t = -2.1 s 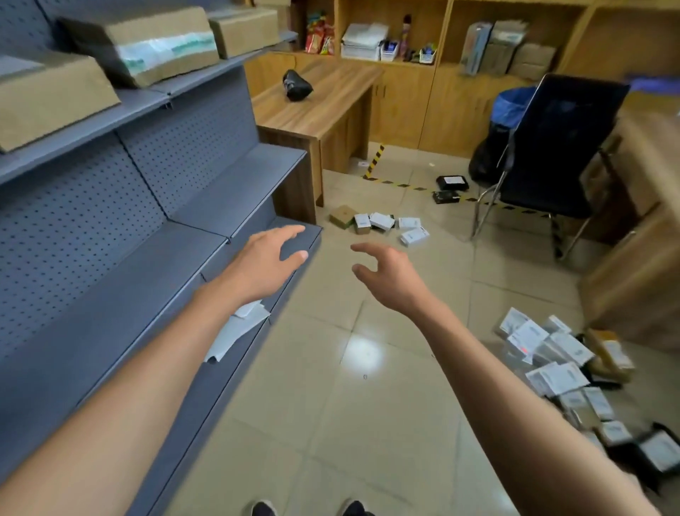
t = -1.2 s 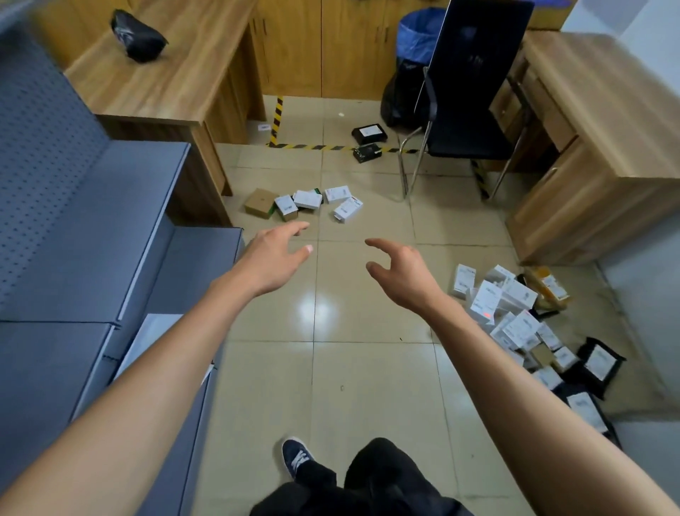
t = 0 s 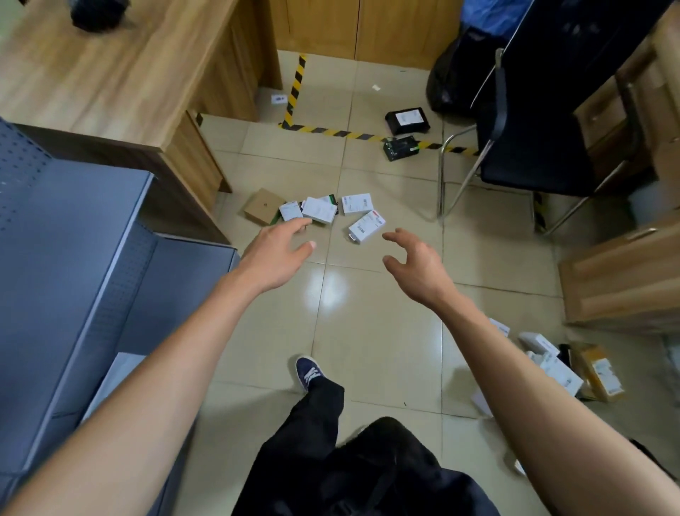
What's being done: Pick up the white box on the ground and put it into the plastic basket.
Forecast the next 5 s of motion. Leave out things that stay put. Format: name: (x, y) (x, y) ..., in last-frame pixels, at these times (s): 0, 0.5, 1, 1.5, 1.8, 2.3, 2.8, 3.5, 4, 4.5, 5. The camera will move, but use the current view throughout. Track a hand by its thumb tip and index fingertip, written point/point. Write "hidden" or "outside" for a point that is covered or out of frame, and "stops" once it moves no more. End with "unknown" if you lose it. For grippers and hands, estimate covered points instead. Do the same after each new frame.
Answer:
small cardboard box with white label on top: (290, 212) (290, 212) (290, 212) (290, 212) (290, 212) (290, 212) (290, 212) (290, 212) (292, 216) (288, 213) (283, 198)
white box with hang tab: (320, 211) (320, 211) (320, 211) (320, 211) (320, 211) (320, 211) (320, 211) (320, 211) (315, 208) (316, 204) (318, 189)
left hand: (311, 242)/(308, 220) (323, 179)/(319, 165) (329, 148)/(324, 139) (289, 132)/(288, 127) (285, 148)/(283, 145) (294, 171)/(292, 168) (296, 201)/(292, 197) (301, 221)/(287, 210) (305, 223)/(288, 211) (301, 219)/(285, 210) (296, 206)/(281, 192)
right hand: (390, 259)/(386, 234) (391, 193)/(385, 173) (390, 147)/(383, 133) (341, 143)/(337, 132) (334, 157)/(333, 150) (327, 173)/(325, 166) (318, 204)/(320, 199) (318, 221)/(326, 200) (317, 221)/(327, 201) (315, 214)/(327, 204) (316, 200)/(329, 189)

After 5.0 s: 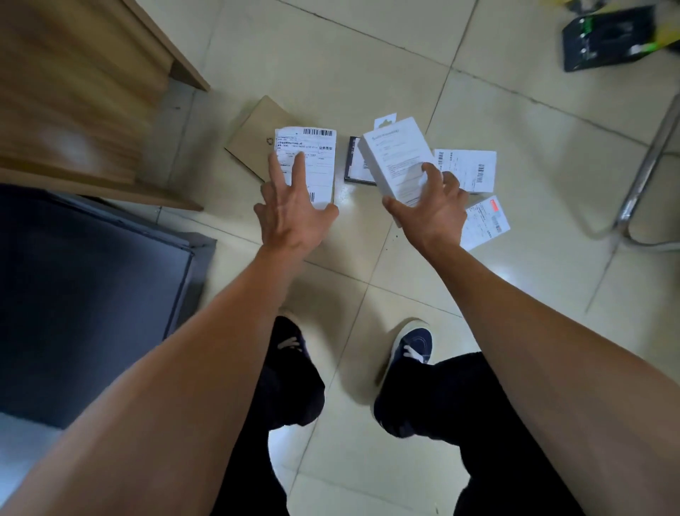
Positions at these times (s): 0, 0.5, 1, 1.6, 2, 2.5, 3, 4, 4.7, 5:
white box with hang tab: (399, 163) (547, 60) hidden hidden hidden hidden hidden hidden hidden hidden
left hand: (332, 209)/(298, 157) (325, 227)/(191, 40) unknown
right hand: (388, 198)/(427, 167) (481, 199)/(607, 84) unknown

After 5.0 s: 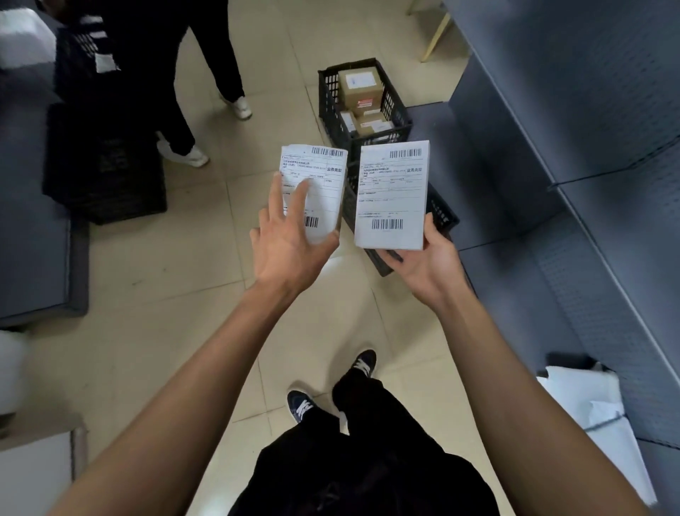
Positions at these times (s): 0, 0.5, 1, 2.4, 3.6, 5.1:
small cardboard box with white label on top: (312, 193) (342, 128) (350, 105) (354, 26) (346, 70) (349, 96)
white box with hang tab: (392, 195) (401, 154) (404, 154) (389, 71) (370, 92) (370, 112)
left hand: (336, 233)/(305, 180) (355, 164)/(336, 121) (354, 135)/(347, 102) (350, 47)/(354, 29) (350, 80)/(343, 74) (360, 106)/(349, 97)
right hand: (425, 214)/(401, 209) (427, 169)/(408, 166) (417, 168)/(407, 166) (391, 80)/(388, 80) (372, 99)/(368, 99) (374, 116)/(370, 117)

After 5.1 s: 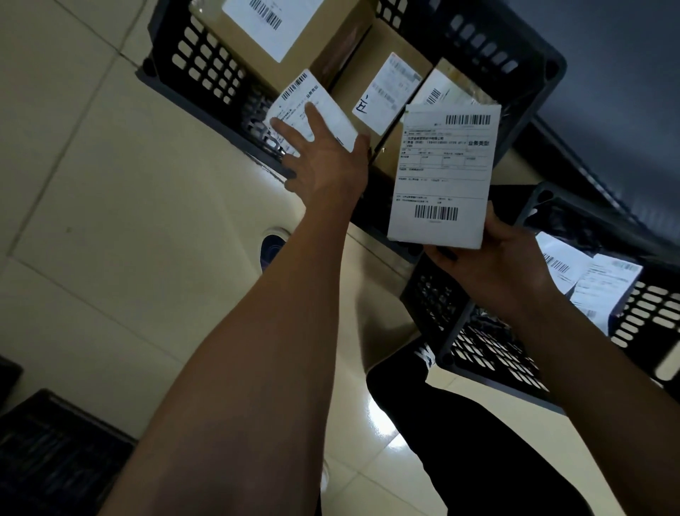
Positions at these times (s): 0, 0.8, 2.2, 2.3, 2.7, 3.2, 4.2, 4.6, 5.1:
small cardboard box with white label on top: (311, 119) (325, 141) stops
white box with hang tab: (444, 177) (435, 170) hidden hidden hidden hidden outside outside outside
left hand: (367, 133)/(306, 109) (346, 174)/(313, 131) unknown

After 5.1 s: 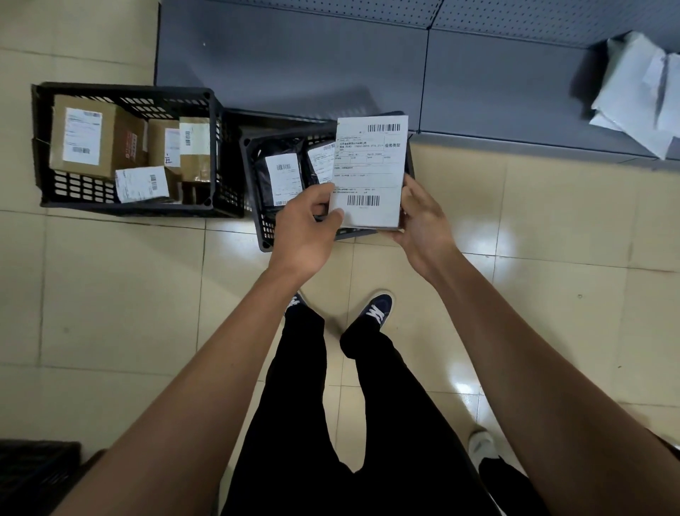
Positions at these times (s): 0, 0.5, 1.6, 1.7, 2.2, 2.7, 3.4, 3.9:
white box with hang tab: (369, 172) (333, 188) (361, 182) (352, 180) (327, 169) (327, 167) (344, 175) (344, 175)
left hand: (335, 210)/(334, 188) (312, 219)/(311, 196) (331, 204)/(332, 193) (325, 201)/(325, 191) (305, 188)/(304, 180) (304, 190)/(305, 182) (325, 167)/(326, 154) (445, 123)/(448, 101)
right hand: (399, 189)/(386, 177) (352, 202)/(358, 177) (379, 196)/(377, 182) (371, 191)/(369, 179) (346, 177)/(345, 166) (343, 175)/(344, 166) (388, 172)/(396, 154) (540, 195)/(553, 170)

